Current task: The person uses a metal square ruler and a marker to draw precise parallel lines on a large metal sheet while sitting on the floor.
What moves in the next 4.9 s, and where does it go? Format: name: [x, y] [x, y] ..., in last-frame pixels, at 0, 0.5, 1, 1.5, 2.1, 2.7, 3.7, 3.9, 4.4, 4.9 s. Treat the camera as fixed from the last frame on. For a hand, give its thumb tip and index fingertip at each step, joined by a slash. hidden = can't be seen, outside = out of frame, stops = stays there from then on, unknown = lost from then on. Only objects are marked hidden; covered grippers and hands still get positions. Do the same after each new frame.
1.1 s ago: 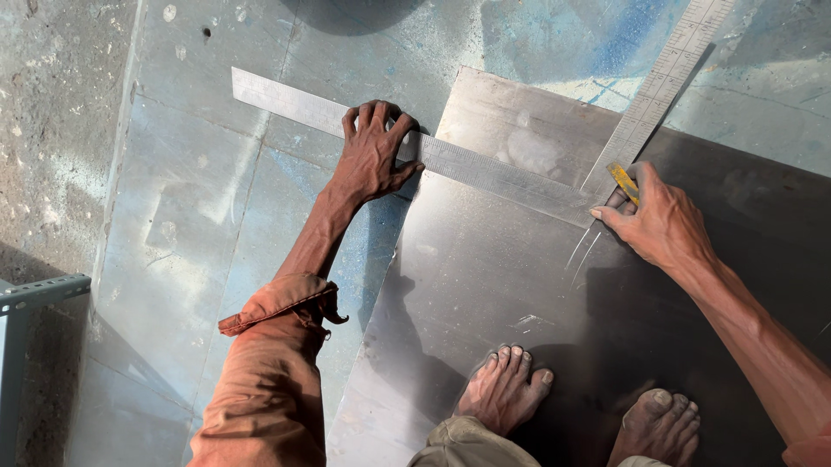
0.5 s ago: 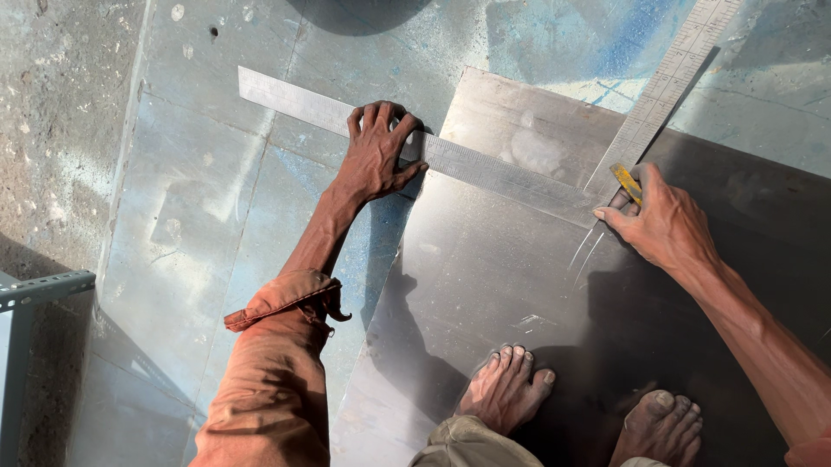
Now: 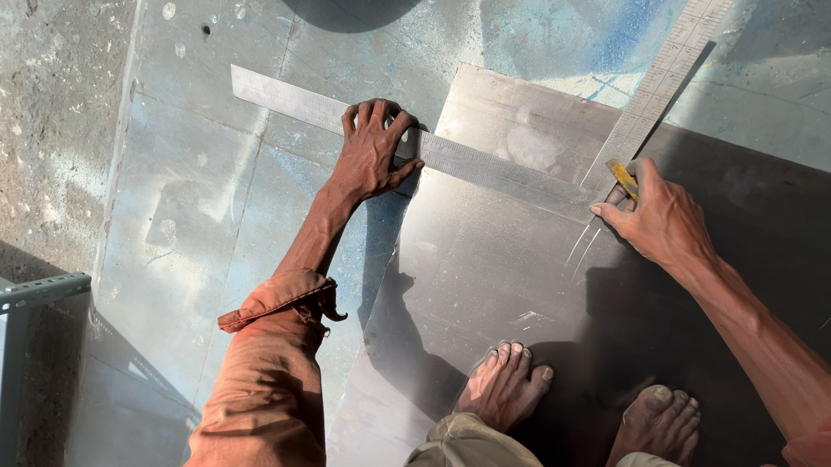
left hand: [418, 168]/[413, 125] [466, 181]/[446, 136] [463, 182]/[444, 139] [441, 169]/[434, 129] [417, 163]/[422, 127] [423, 168]/[414, 124] [423, 163]/[413, 125] [423, 162]/[412, 120] [403, 157]/[406, 120] [412, 161]/[397, 117]
right hand: [598, 211]/[632, 189] [598, 213]/[634, 190] [596, 211]/[631, 189] [598, 212]/[633, 190] [599, 211]/[631, 189] [600, 212]/[631, 188] [599, 208]/[626, 174] [599, 207]/[628, 169] [600, 210]/[630, 179] [602, 213]/[633, 182]

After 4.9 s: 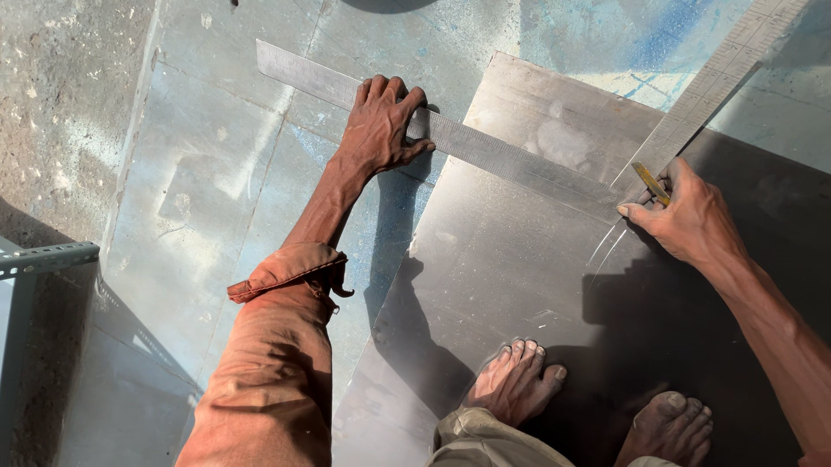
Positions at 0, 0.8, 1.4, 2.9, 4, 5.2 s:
yellow marker: [652, 184] [650, 187] [649, 196] [642, 200] [637, 196] [641, 205]
left hand: [431, 149]/[419, 102] [432, 150]/[418, 105] [432, 160]/[421, 113] [428, 154]/[421, 109] [423, 154]/[427, 108] [444, 157]/[450, 117]
right hand: [623, 214]/[658, 183] [622, 214]/[658, 192] stops

